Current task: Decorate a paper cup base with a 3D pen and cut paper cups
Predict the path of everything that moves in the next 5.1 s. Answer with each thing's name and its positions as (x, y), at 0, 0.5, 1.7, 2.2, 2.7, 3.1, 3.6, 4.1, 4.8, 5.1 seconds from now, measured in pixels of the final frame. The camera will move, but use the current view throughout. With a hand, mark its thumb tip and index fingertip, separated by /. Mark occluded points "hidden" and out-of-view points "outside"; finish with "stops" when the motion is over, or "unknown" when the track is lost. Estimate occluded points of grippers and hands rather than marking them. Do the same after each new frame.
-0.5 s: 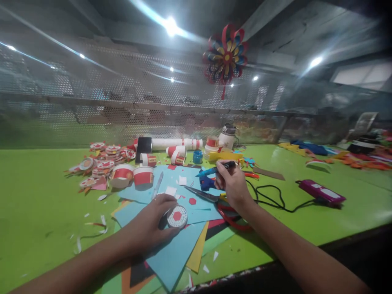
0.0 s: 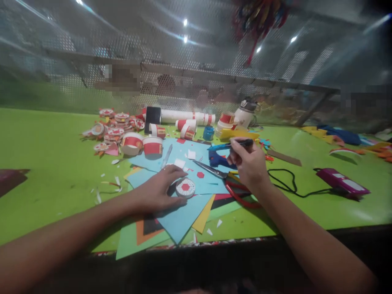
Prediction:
round paper cup base with red hexagon: (186, 188) (185, 188) (180, 174) (178, 175) (178, 176) (178, 173) (182, 163) (188, 181) (182, 265) hidden
blue and black 3D pen: (232, 145) (223, 148) (227, 146) (236, 120) (216, 122) (213, 127) stops
large scissors with red and yellow handles: (223, 176) (223, 176) (223, 176) (223, 176) (223, 176) (223, 176) (227, 178) (224, 178) (323, 217) hidden
left hand: (186, 202)/(189, 176) (187, 199)/(189, 181) (182, 183)/(179, 169) (181, 181)/(181, 168) (180, 183)/(180, 167) (182, 182)/(181, 165) (190, 165)/(192, 161) (201, 201)/(195, 167) outside/(200, 211) unknown
right hand: (231, 141)/(235, 142) (226, 144)/(230, 145) (229, 142)/(229, 145) (236, 114)/(234, 114) (211, 118)/(213, 118) (224, 129)/(225, 128) (240, 184)/(238, 176) (232, 187)/(228, 177) (294, 235)/(296, 198) unknown

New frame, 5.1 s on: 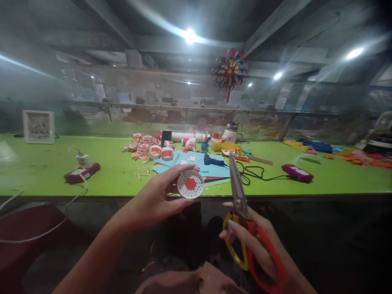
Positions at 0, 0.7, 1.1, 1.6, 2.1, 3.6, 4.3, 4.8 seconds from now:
round paper cup base with red hexagon: (190, 185) (195, 199) (191, 202) (190, 202) (172, 197) (172, 194) stops
large scissors with red and yellow handles: (243, 216) (227, 187) (223, 189) (223, 191) (236, 242) (209, 247) (204, 247) (203, 247)
left hand: (192, 200)/(196, 167) (195, 220)/(203, 183) (192, 224)/(194, 183) (186, 224)/(192, 185) (168, 216)/(178, 181) (164, 203)/(177, 181) (166, 199)/(178, 184) (166, 198)/(177, 182)
right hand: (233, 223)/(226, 207) (206, 195)/(209, 183) (203, 196)/(207, 182) (202, 197)/(206, 184) (225, 244)/(219, 228) (203, 254)/(198, 241) (200, 251)/(195, 240) (200, 250)/(195, 240)

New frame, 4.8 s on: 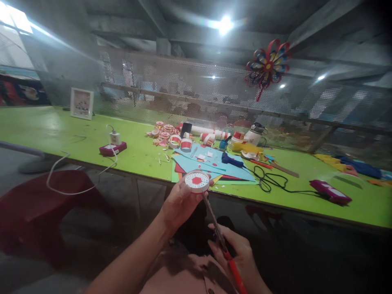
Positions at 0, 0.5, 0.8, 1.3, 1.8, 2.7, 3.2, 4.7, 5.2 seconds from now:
large scissors with red and yellow handles: (220, 238) (220, 239) (220, 240) (220, 240) (220, 241) (221, 239) (222, 241) (224, 249) (224, 250)
left hand: (193, 184)/(201, 172) (193, 186)/(201, 173) (195, 185)/(202, 173) (195, 185)/(203, 174) (197, 187)/(203, 172) (196, 178)/(204, 176) (194, 182)/(202, 176) (192, 192)/(204, 177) (192, 193)/(204, 176)
right hand: (212, 240)/(210, 230) (212, 241)/(209, 230) (212, 241)/(209, 230) (212, 242)/(209, 230) (211, 244)/(208, 231) (213, 243)/(208, 231) (212, 248)/(206, 236) (213, 256)/(208, 241) (214, 255)/(208, 241)

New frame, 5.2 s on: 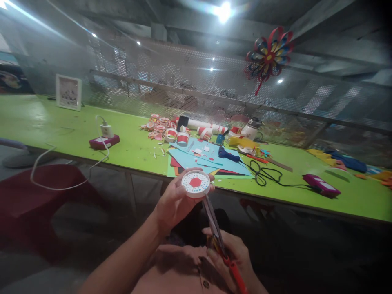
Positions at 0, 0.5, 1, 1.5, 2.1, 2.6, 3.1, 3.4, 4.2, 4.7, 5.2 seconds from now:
left hand: (188, 188)/(200, 171) (189, 189)/(200, 171) (190, 189)/(200, 171) (191, 187)/(199, 172) (192, 186)/(201, 166) (195, 194)/(197, 168) stops
right hand: (210, 248)/(204, 235) (210, 248)/(206, 235) (209, 247)/(205, 235) (210, 249)/(204, 234) (214, 253)/(204, 237) (212, 249)/(204, 235) (211, 243)/(206, 229) (210, 241)/(206, 227) (210, 241)/(205, 229) (210, 242)/(205, 230) (209, 244)/(206, 232)

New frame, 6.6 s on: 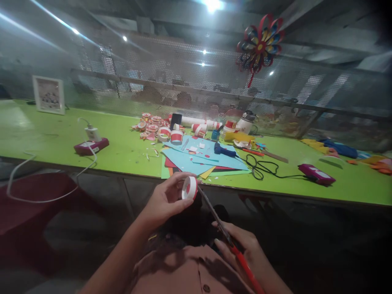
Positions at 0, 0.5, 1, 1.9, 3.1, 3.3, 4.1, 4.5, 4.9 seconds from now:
round paper cup base with red hexagon: (190, 189) (195, 194) (196, 195) (196, 195) (193, 195) (192, 194) (185, 192) (185, 196) (186, 199)
large scissors with red and yellow handles: (227, 237) (228, 242) (230, 244) (232, 244) (232, 238) (234, 238) (235, 244) stops
left hand: (194, 201)/(196, 178) (198, 211)/(197, 183) (200, 212)/(197, 183) (199, 211)/(197, 184) (198, 206)/(196, 185) (198, 206)/(196, 184) (178, 186)/(196, 190) (181, 189)/(196, 196) (182, 189)/(197, 200)
right hand: (217, 240)/(211, 227) (221, 251)/(215, 238) (221, 250)/(217, 234) (223, 253)/(219, 232) (230, 248)/(220, 228) (229, 248)/(219, 231) (252, 263)/(233, 249) (250, 251)/(229, 255) (249, 255)/(229, 254)

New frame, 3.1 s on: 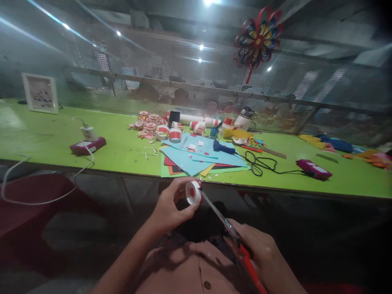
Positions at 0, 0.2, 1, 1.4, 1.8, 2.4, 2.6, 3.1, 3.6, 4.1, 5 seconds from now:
round paper cup base with red hexagon: (194, 193) (193, 192) (186, 191) (186, 194) (187, 197) (188, 198) (188, 198) (190, 195) (186, 194) (187, 196) (188, 197)
large scissors with red and yellow handles: (233, 234) (235, 234) (237, 240) (238, 240) (237, 242) (238, 247) (239, 247) (238, 244) (245, 258) (235, 246) (235, 245)
left hand: (199, 204)/(196, 183) (199, 203)/(196, 182) (179, 185)/(197, 188) (182, 187)/(197, 194) (183, 188)/(199, 198) (185, 190)/(198, 202) (185, 189)/(198, 201) (188, 188)/(198, 198) (185, 183)/(197, 193) (187, 184)/(199, 197) (189, 187)/(199, 199)
right hand: (232, 244)/(221, 225) (231, 244)/(220, 227) (254, 258)/(234, 245) (252, 247)/(231, 250) (251, 251)/(231, 250) (241, 259)/(228, 266) (241, 259)/(230, 266) (231, 266)/(230, 263) (244, 274)/(230, 266) (237, 265)/(218, 248) (236, 260)/(221, 252)

